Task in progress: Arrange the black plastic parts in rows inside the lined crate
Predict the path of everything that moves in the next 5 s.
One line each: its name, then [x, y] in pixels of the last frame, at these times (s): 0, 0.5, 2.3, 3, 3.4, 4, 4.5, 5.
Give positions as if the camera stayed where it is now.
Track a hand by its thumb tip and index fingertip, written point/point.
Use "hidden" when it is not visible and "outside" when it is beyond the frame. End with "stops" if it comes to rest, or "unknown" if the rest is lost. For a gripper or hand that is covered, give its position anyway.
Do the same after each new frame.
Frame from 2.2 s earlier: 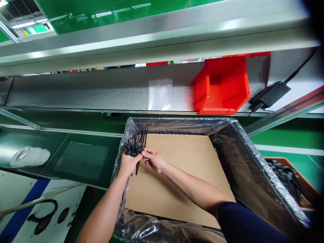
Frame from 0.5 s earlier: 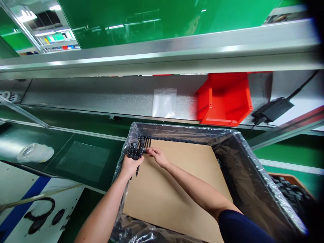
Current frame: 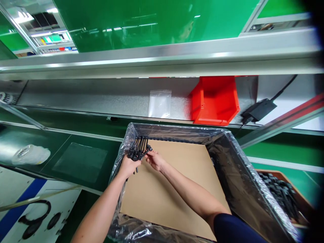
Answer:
bunch of black plastic rods: [134, 155] [129, 151] [131, 154] [146, 167] [134, 159] [130, 154] [132, 152] [132, 151]
black plastic rod with knob: hidden hidden hidden [163, 163] [168, 160] [158, 159] [151, 145] [150, 147]
left hand: [140, 162]/[140, 161] [138, 154]/[137, 155] [140, 156]/[139, 156] [157, 177]/[157, 171] [144, 167]/[143, 161] [141, 156]/[139, 156] [141, 154]/[138, 154] [142, 153]/[139, 153]
right hand: [145, 151]/[146, 153] [150, 143]/[152, 145] unknown

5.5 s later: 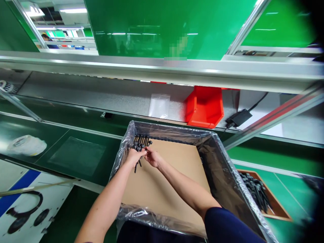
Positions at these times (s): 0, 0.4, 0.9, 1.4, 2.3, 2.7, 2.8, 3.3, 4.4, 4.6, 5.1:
black plastic rod with knob: hidden hidden hidden [143, 151] [152, 144] [152, 144] [152, 144] [152, 142] hidden hidden hidden
black plastic rod with knob: hidden hidden hidden hidden hidden hidden hidden [145, 160] [154, 145] stops
right hand: [147, 147]/[146, 148] [151, 144]/[153, 145] [150, 143]/[149, 143] [147, 146]/[145, 149] [153, 148]/[150, 146] [154, 148]/[150, 144] [153, 148]/[151, 143] [144, 151]/[145, 154] [155, 142]/[154, 143] [155, 144]/[154, 144] [153, 144]/[152, 144]

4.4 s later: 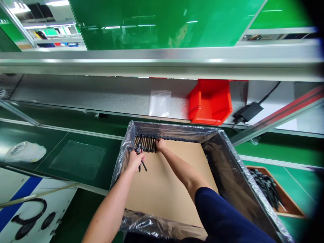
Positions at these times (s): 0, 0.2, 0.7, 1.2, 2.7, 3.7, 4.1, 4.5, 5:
black plastic rod with knob: hidden hidden hidden [146, 160] [158, 144] [158, 144] hidden hidden hidden
black plastic rod with knob: hidden hidden hidden hidden [149, 159] [160, 144] [160, 144] [160, 144] hidden
black plastic rod with knob: hidden hidden hidden hidden hidden [144, 158] [152, 155] [165, 144] [161, 144]
left hand: [146, 153]/[143, 152] [146, 152]/[143, 151] [146, 151]/[143, 152] [149, 152]/[147, 152] [151, 152]/[148, 156] [148, 149]/[147, 154] [156, 158]/[154, 149] [154, 163]/[153, 153] [153, 163]/[153, 156]
right hand: [157, 141]/[156, 142] [157, 144]/[156, 144] [155, 144]/[154, 144] [149, 149]/[152, 152] [147, 160]/[150, 158] [152, 151]/[152, 153] [152, 153]/[151, 155] [165, 147]/[165, 145] [161, 145]/[161, 145]

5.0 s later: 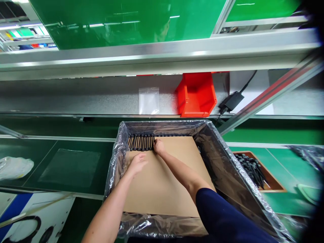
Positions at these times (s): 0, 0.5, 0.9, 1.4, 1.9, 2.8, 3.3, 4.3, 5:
bunch of black plastic rods: hidden hidden hidden hidden hidden [248, 166] [272, 165] [165, 162] [148, 158]
left hand: [148, 162]/[147, 155] [150, 160]/[148, 155] [151, 161]/[149, 156] [144, 159]/[140, 155] [162, 182]/[153, 176] [150, 178]/[147, 176] [153, 179]/[148, 176] [171, 179]/[173, 166] [156, 169]/[156, 166]
right hand: [155, 142]/[155, 143] [167, 139]/[167, 139] [261, 164]/[257, 165] [245, 186]/[253, 184] [232, 176]/[254, 171] [240, 172]/[247, 169] [262, 165]/[268, 162] unknown

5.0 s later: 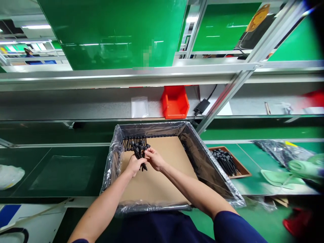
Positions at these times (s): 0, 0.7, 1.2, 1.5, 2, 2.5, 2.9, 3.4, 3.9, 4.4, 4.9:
bunch of black plastic rods: [140, 151] [131, 147] [125, 146] [127, 146] [125, 145] [127, 145] [129, 147] stops
black plastic rod with knob: [146, 149] [144, 142] [149, 137] [152, 146] [149, 142] [146, 138] hidden hidden hidden hidden hidden
black plastic rod with knob: hidden hidden hidden hidden hidden hidden hidden hidden hidden [138, 146] [151, 143]
left hand: [147, 159]/[147, 157] [140, 149]/[139, 147] [134, 146]/[132, 145] [134, 147]/[133, 147] [134, 147]/[133, 147] [135, 147]/[135, 148] [137, 149]/[136, 150] stops
right hand: [145, 152]/[147, 152] [144, 141]/[146, 143] [151, 132]/[153, 135] [149, 143]/[153, 142] [148, 141]/[148, 141] [141, 142]/[140, 146] [146, 140]/[146, 141] [152, 145]/[150, 145] [151, 144]/[150, 143] [141, 145]/[141, 150] [149, 140]/[152, 142]

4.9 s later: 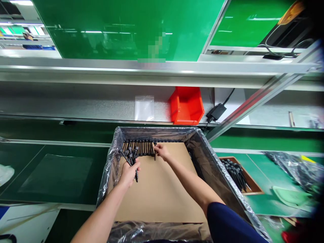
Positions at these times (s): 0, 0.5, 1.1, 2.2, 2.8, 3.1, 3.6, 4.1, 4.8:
black plastic rod with knob: hidden hidden [142, 160] [157, 149] [158, 149] hidden hidden hidden hidden
black plastic rod with knob: hidden hidden hidden hidden [143, 162] [154, 154] [160, 148] [159, 148] hidden
black plastic rod with knob: hidden hidden hidden hidden hidden hidden hidden [144, 159] [152, 156]
right hand: [152, 146]/[155, 149] [154, 145]/[154, 145] [142, 161]/[143, 165] [160, 153]/[155, 150] [142, 164]/[140, 167] [153, 149]/[156, 153] [157, 142]/[158, 144] [158, 142]/[158, 143] [153, 153]/[155, 156]

